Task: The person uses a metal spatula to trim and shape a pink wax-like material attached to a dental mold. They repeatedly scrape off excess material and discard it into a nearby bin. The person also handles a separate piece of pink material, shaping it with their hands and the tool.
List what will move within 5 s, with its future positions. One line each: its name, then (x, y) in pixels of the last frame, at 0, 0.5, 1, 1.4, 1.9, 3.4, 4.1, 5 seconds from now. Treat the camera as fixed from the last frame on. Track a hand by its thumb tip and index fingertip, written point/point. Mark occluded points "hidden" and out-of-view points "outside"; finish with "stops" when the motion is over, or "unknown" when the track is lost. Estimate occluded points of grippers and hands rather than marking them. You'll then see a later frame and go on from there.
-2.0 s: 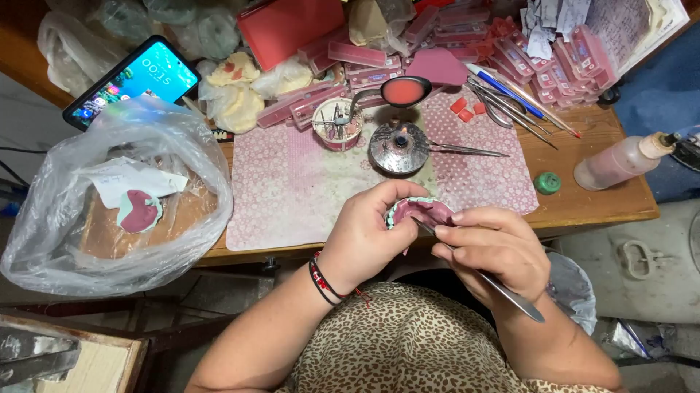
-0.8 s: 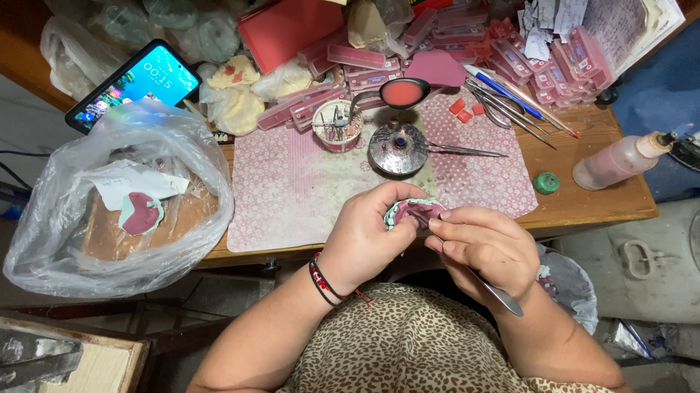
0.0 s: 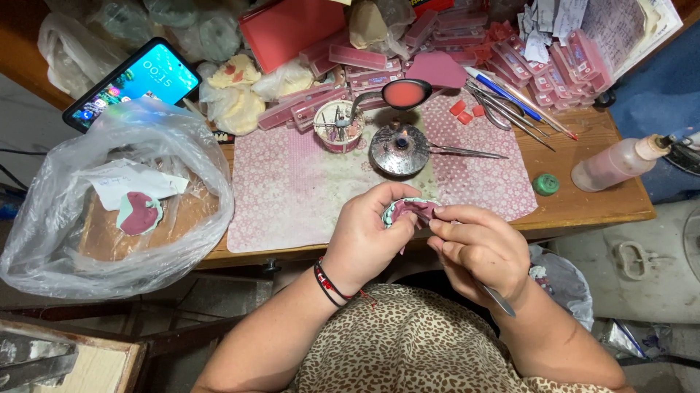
mint-green dental mold with pink wax: (409, 212) (413, 210) (414, 220) (413, 224) (412, 227) (401, 228) (410, 232) (393, 220)
flat metal wax spatula: (472, 273) (465, 266) (474, 271) (477, 273) (488, 275) (519, 241) (464, 229) (493, 247)
small pink wax scrap: hidden hidden hidden hidden hidden hidden (416, 229) (452, 200)
left hand: (408, 216)/(419, 197) (407, 210)/(415, 193) (409, 218)/(421, 204) (409, 219)/(418, 207) (406, 222)/(414, 210) (402, 219)/(417, 207) (398, 223)/(414, 212) (387, 219)/(408, 203)
right hand: (431, 236)/(442, 251) (432, 238)/(445, 250) (436, 241)/(449, 257) (438, 246)/(451, 262) (447, 253)/(460, 264) (491, 217)/(466, 211) (418, 229)/(443, 211) (444, 213)/(470, 214)

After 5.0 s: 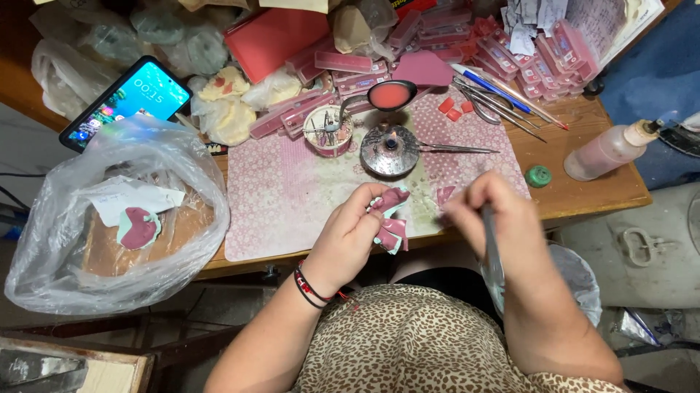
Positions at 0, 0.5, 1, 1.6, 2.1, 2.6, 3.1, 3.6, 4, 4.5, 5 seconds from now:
mint-green dental mold with pink wax: (388, 218) (403, 227) (376, 222) (417, 238) (409, 229) (404, 211) (402, 211) (405, 214) (416, 230) stops
flat metal wax spatula: (491, 240) (458, 238) (508, 209) (471, 241) (624, 229) (562, 220) (476, 248) (504, 250) (617, 184) (565, 275) (481, 263)
translucent squeeze-bottle alcohol torch: (608, 150) (608, 150) (608, 150) (608, 150) (608, 150) (544, 183) (445, 221) (473, 215) (606, 153) stops
triangular pink wax scrap: hidden (406, 222) (475, 191) (483, 191) stops
left hand: (383, 218)/(403, 201) (385, 227)/(407, 203) (381, 212)/(383, 208) (417, 234)/(410, 219) (414, 230)/(413, 211) (402, 205)/(402, 181) (396, 211)/(390, 172) (408, 210)/(409, 163) (424, 222)/(425, 207) stops
right hand: (440, 209)/(466, 208) (404, 235)/(434, 221) (479, 183)/(520, 190) (423, 220)/(461, 236) (627, 168)/(650, 211) (513, 203)/(571, 203) (429, 235)/(476, 244) (448, 232)/(498, 240) (578, 161)/(635, 167) (557, 234)/(521, 224) (435, 239)/(449, 240)

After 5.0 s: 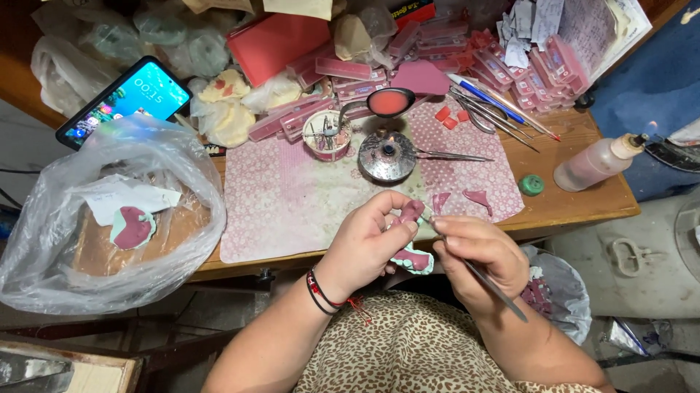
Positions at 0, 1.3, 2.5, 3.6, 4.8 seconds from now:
mint-green dental mold with pink wax: (409, 237) (404, 243) (399, 234) (390, 209) (387, 206)
flat metal wax spatula: (475, 270) (464, 272) (463, 275) (562, 228) (536, 237)
translucent squeeze-bottle alcohol torch: (596, 163) (596, 163) (596, 163) (543, 187) (511, 198)
left hand: (418, 226)/(424, 216) (413, 230)/(421, 218) (406, 227)/(409, 207) (383, 220)/(377, 182) (391, 211)/(391, 178)
right hand: (429, 245)/(443, 247) (425, 248)/(440, 258) (420, 248)/(436, 258) (519, 203)/(573, 204) (487, 215)/(539, 217)

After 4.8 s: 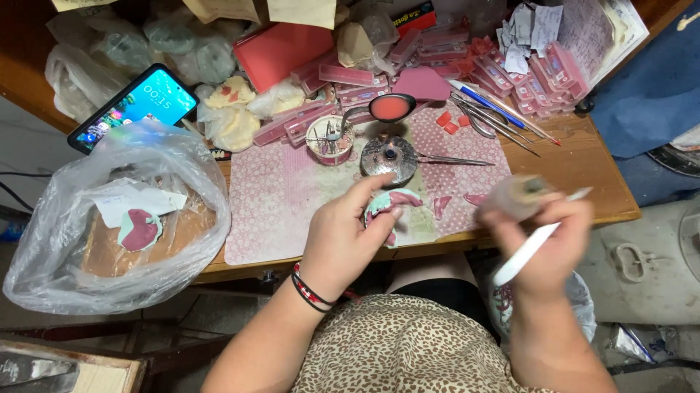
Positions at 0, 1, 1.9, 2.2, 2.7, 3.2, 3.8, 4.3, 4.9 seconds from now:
mint-green dental mold with pink wax: (390, 207) (409, 233) (405, 241) (405, 240) (403, 237) (403, 231) (395, 226) (397, 228) (405, 229)
flat metal wax spatula: (539, 238) (542, 256) (483, 276) (482, 273) (474, 285) (464, 289) (497, 263) (450, 268) (461, 268)
translucent squeeze-bottle alcohol torch: (514, 200) (591, 160) stops
left hand: (395, 212)/(395, 180) (421, 240)/(412, 224) (417, 247)/(410, 230) (417, 249)/(408, 229) (415, 242)/(404, 229) (414, 232)/(402, 220) (405, 219)/(403, 212) (406, 222)/(403, 215) (416, 228)/(408, 217)
right hand: (490, 216)/(542, 218) (522, 234)/(522, 221) (438, 266)/(452, 265) (437, 264)/(451, 264) (434, 265)/(449, 272) (432, 261)/(441, 271) (472, 246)/(463, 222) (412, 229)/(436, 258) (429, 230)/(460, 260)

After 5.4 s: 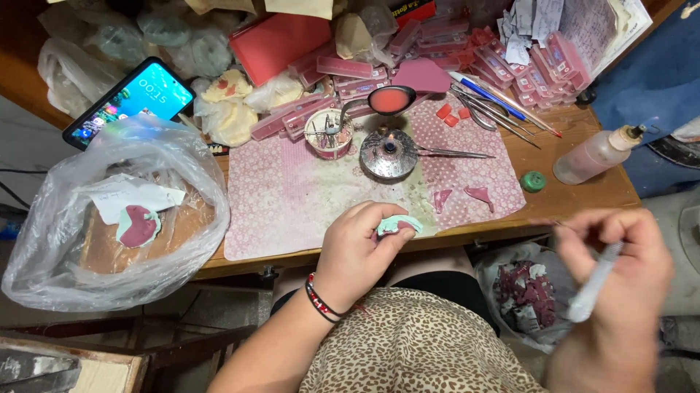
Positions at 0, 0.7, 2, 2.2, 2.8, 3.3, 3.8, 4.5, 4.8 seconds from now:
mint-green dental mold with pink wax: (398, 227) (402, 251) (394, 251) (394, 250) (400, 246) (404, 246) (397, 227) (421, 230) (418, 226)
flat metal wax spatula: (604, 267) (503, 282) (476, 277) (476, 276) (483, 275) (486, 278) (538, 275) (495, 260) (493, 256)
left hand: (409, 231)/(402, 220) (413, 257)/(413, 242) (400, 256)/(402, 243) (403, 256)/(401, 245) (413, 258)/(412, 241) (414, 256)/(410, 239) (390, 230)/(403, 206) (431, 237)/(413, 193) (428, 219)/(429, 195)
right hand: (558, 232)/(606, 244) (463, 276)/(460, 259) (422, 271)/(444, 273) (419, 266)/(444, 270) (438, 263)/(458, 264) (437, 259)/(456, 263) (523, 238)/(498, 236) (442, 231)/(481, 240) (442, 233)/(477, 239)

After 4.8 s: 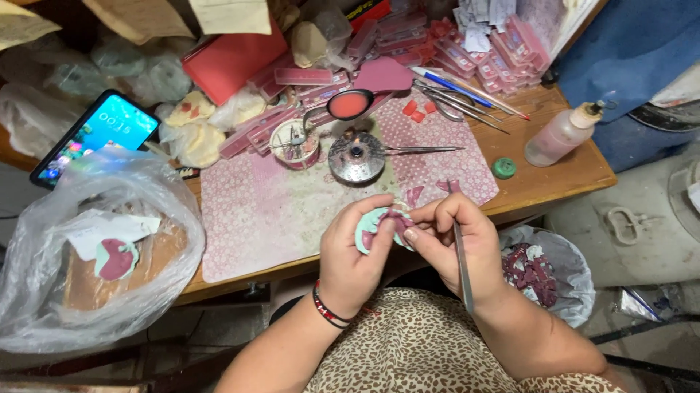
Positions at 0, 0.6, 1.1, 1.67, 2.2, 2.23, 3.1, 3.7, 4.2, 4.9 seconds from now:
mint-green dental mold with pink wax: (383, 228) (358, 223) (356, 218) (358, 216) (364, 221) (364, 222) (365, 219) (351, 221) stops
flat metal wax spatula: (460, 249) (569, 168) (453, 253) (454, 250) (553, 202) (563, 192) (440, 264) (402, 276) (397, 277) (427, 265)
translucent squeeze-bottle alcohol torch: (562, 134) (558, 138) (413, 230) (411, 226) (526, 160) (538, 150) (533, 139) stops
left hand: (388, 221)/(388, 196) (365, 213)/(370, 194) (355, 209)/(362, 185) (356, 206)/(360, 182) (377, 224)/(371, 191) (377, 225)/(373, 193) (374, 212)/(370, 190) (360, 211)/(351, 192) (359, 212)/(352, 192) (363, 219)/(359, 200)
right hand: (410, 232)/(443, 234) (536, 145)/(582, 155) (405, 249)/(447, 250) (407, 239)/(446, 245) (507, 177)/(560, 179) (516, 169)/(569, 171) (398, 241)/(409, 233) (365, 236)/(379, 251) (363, 233)/(377, 249) (384, 239)/(395, 249)

